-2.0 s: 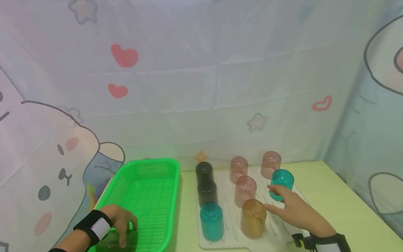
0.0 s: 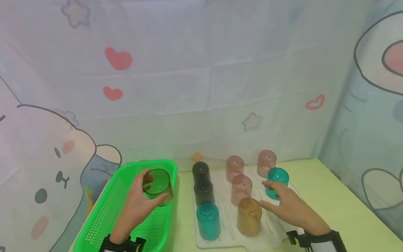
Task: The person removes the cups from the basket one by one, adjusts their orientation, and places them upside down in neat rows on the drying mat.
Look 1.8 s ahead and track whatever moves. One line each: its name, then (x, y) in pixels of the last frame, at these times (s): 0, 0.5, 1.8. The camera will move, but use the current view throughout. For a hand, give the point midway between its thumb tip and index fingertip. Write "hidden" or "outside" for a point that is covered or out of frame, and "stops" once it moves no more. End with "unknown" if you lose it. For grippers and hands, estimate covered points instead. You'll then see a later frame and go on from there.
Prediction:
amber translucent plastic cup: (159, 186) (199, 184) (230, 189)
left hand: (168, 177) (202, 175) (222, 176)
right hand: (261, 186) (248, 187) (241, 185)

